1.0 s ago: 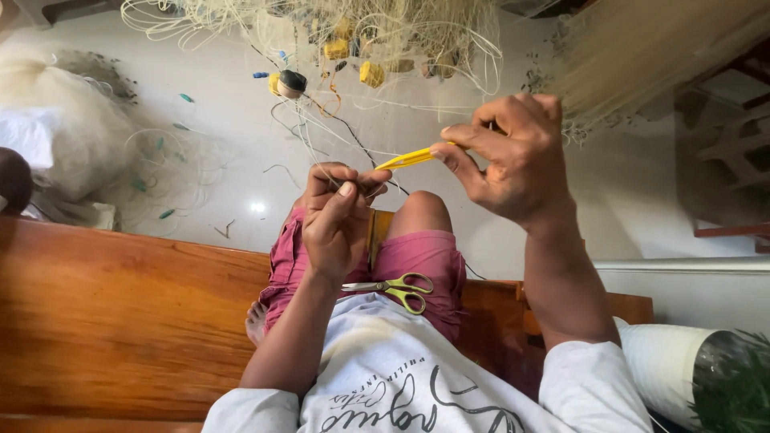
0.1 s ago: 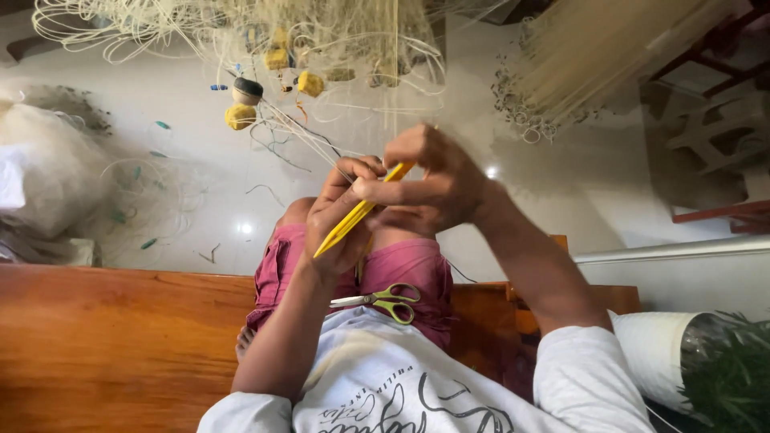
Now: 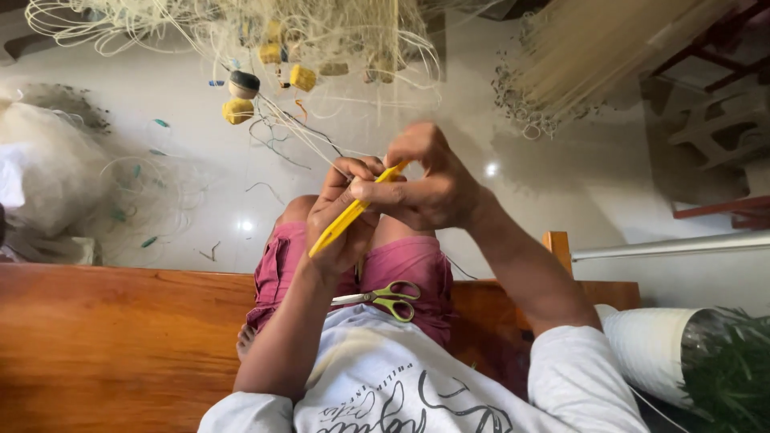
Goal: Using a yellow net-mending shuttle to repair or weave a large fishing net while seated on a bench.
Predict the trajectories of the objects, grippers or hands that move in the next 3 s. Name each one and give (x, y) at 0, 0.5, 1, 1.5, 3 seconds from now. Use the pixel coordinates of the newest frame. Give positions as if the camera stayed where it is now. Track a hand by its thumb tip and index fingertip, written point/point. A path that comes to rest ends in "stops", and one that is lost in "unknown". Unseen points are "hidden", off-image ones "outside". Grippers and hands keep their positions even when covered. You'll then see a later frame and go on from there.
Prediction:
yellow net-mending shuttle: (359, 208) (432, 204) (425, 343) (406, 167) (587, 163)
fishing net edge line with floats: (337, 159) (298, 154) (292, 160) (296, 175) (299, 170)
left hand: (359, 183)/(364, 178) (315, 180)/(318, 179) (320, 185)/(303, 185) (296, 179)/(314, 188) (324, 181)/(322, 189)
right hand: (365, 204)/(360, 197) (416, 221)/(421, 203) (402, 344)/(387, 331) (422, 183)/(400, 141) (509, 163)/(488, 157)

